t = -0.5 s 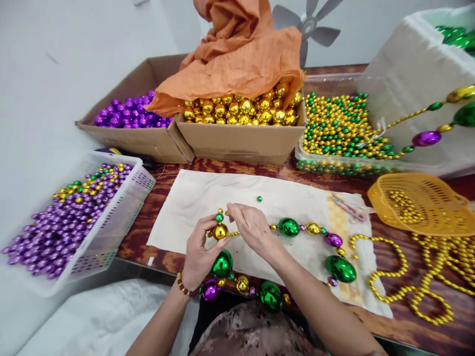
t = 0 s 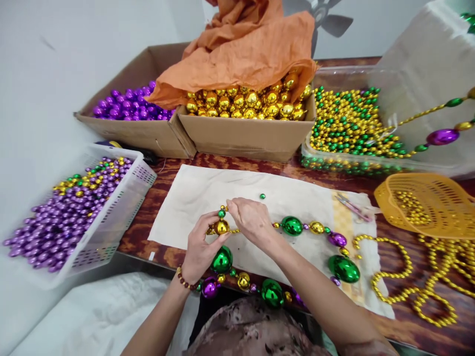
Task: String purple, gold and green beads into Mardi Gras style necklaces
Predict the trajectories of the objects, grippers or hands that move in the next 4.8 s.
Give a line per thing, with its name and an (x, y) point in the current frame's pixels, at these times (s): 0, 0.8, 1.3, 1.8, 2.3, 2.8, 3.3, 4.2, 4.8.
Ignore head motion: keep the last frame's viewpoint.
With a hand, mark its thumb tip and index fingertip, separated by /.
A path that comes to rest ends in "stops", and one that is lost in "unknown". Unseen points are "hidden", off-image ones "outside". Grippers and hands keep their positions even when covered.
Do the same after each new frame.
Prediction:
purple, gold and green bead necklace: (222, 260) (219, 189) (222, 188) stops
left hand: (228, 232)/(223, 220) (228, 172)/(224, 163) (230, 171)/(226, 163) (230, 172)/(227, 163) (230, 173)/(228, 165) (230, 173)/(228, 165) (230, 174)/(229, 166) (227, 173)/(224, 164) (230, 173)/(229, 165)
right hand: (227, 201)/(230, 212) (232, 150)/(230, 166) (235, 151)/(232, 161) (235, 153)/(231, 157) (236, 151)/(235, 162) (235, 152)/(235, 161) (238, 152)/(238, 165) (241, 140)/(239, 162) (237, 150)/(237, 169)

